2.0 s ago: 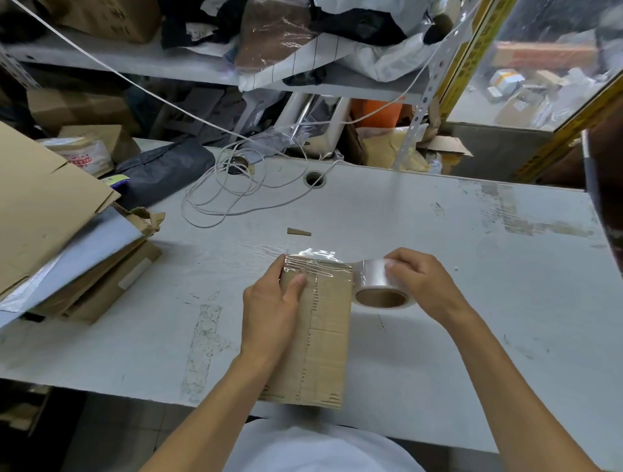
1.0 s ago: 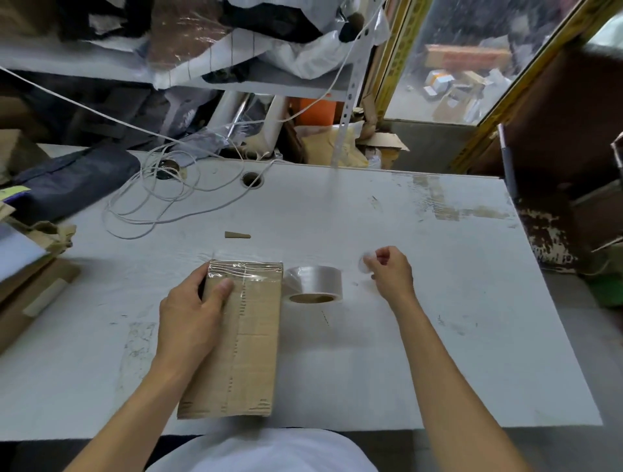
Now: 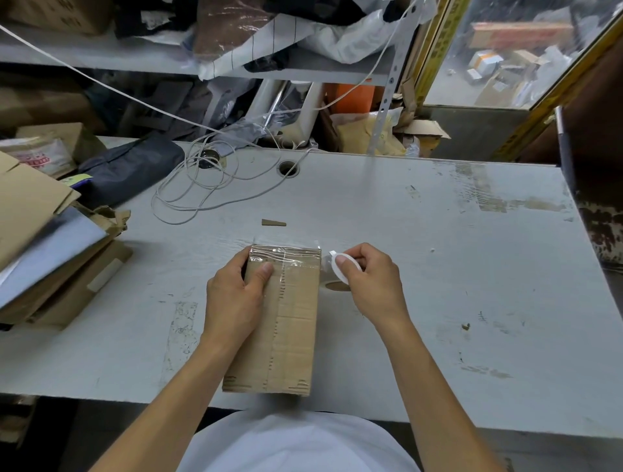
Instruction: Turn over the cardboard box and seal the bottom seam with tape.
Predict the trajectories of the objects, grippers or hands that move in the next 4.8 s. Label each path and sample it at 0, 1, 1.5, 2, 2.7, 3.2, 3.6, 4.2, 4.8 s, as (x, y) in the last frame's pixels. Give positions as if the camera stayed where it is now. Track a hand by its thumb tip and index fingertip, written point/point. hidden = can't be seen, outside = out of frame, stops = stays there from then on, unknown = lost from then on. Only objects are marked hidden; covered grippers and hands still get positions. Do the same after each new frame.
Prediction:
small brown cardboard box: (277, 320) (277, 320) (276, 320) (276, 319) (281, 321) (285, 351) (285, 347) (287, 348) (285, 341)
roll of clear packing tape: (340, 274) (340, 274) (366, 277) (370, 271) stops
small white oval cutter: (344, 266) (397, 253) (386, 244) stops
left hand: (266, 259)/(265, 245) (267, 260)/(268, 247) (267, 260)/(270, 247) (266, 261)/(268, 247) (268, 265)/(259, 241) (271, 295)/(268, 274) (280, 274)/(270, 275) (273, 268)/(264, 256) (286, 277)/(282, 262)
right hand: (341, 254)/(341, 260) (399, 255)/(403, 246) (382, 286)/(372, 274) (361, 300)/(361, 286) (315, 259)/(320, 250) (318, 287)/(315, 272) (303, 275)/(310, 274) (305, 267)/(320, 270) (292, 273)/(290, 262)

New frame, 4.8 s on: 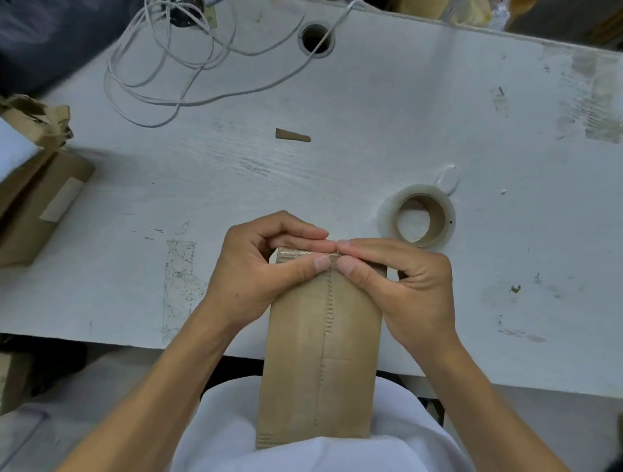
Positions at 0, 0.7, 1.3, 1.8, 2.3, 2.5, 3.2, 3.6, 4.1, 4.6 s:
small brown cardboard box: (324, 348) (325, 333) (312, 327) (320, 283) (333, 316) (333, 325) (337, 319) (333, 323) stops
roll of clear packing tape: (418, 219) (418, 219) (418, 219) (418, 219) (418, 219) (418, 218) (421, 215) (443, 287) (404, 278) (461, 217)
left hand: (329, 261)/(323, 237) (324, 263)/(326, 228) (295, 243)/(309, 230) (260, 293)/(254, 233) (337, 352)/(285, 239) (339, 315)/(312, 232) (339, 276)/(331, 231) (458, 346)/(421, 224) (333, 255)/(338, 274) (256, 212)/(271, 230)
right hand: (342, 261)/(340, 243) (336, 258)/(335, 229) (315, 349)/(347, 228) (367, 292)/(396, 242) (355, 268)/(366, 223) (400, 228)/(395, 206) (435, 231)/(432, 228) (516, 346)/(485, 325) (424, 324)/(410, 268) (423, 247)/(467, 227)

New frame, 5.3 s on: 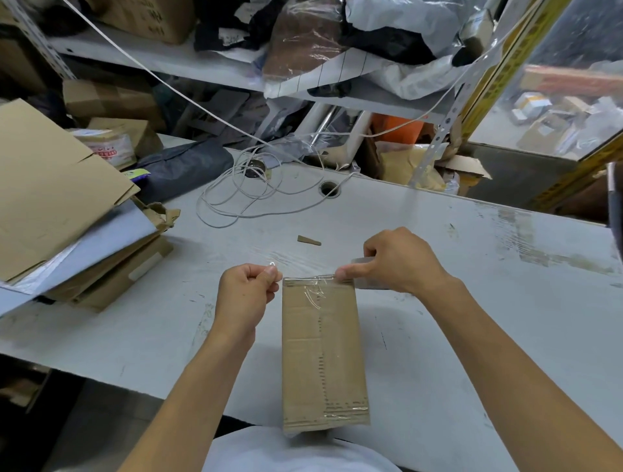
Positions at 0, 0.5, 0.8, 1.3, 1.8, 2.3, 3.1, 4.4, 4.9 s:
small brown cardboard box: (324, 352) (324, 352) (324, 352) (312, 346) (308, 349) (300, 341) stops
roll of clear packing tape: (375, 273) (372, 278) (373, 280) (378, 284) (379, 296) (361, 378) stops
small white oval cutter: (420, 279) (420, 279) (420, 279) (420, 279) (420, 279) (420, 279) (409, 281) (369, 300) (393, 286)
left hand: (271, 265)/(279, 274) (269, 276)/(277, 282) (280, 281)/(275, 295) (319, 315)/(299, 266) (341, 344)/(340, 290) (336, 339)/(337, 285) stops
right hand: (333, 272)/(376, 269) (329, 275)/(369, 272) (330, 275)/(372, 275) (361, 270)/(374, 283) (379, 280)/(379, 290) (448, 290)/(440, 288) (413, 275)/(420, 269) (373, 299)/(374, 320) (393, 290)/(389, 306)

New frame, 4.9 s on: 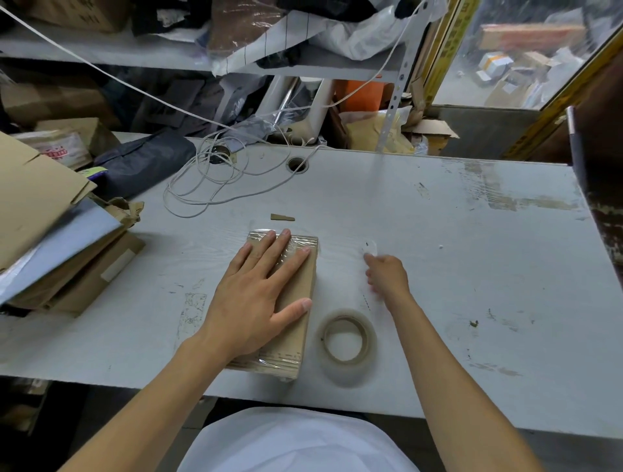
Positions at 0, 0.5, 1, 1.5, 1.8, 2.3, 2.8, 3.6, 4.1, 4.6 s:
small brown cardboard box: (276, 305) (281, 301) (280, 298) (277, 291) (278, 293) (276, 295) (277, 305) (251, 264) (242, 219) (241, 237)
left hand: (308, 294)/(304, 243) (277, 268)/(252, 229) (263, 249)/(255, 224) (265, 243)/(260, 248) (270, 246)/(255, 254) (272, 243)/(277, 234) (270, 256)/(278, 244) (203, 254)/(200, 255) (197, 250)/(162, 170) (206, 269)/(176, 197)
right hand: (367, 250)/(366, 267) (311, 246)/(314, 236) (310, 243)/(313, 230) (301, 246)/(305, 245) (293, 242)/(311, 251) (291, 242)/(287, 235) (282, 273)/(280, 251) (295, 247)/(299, 216) (292, 249)/(308, 211) (288, 270)/(301, 233)

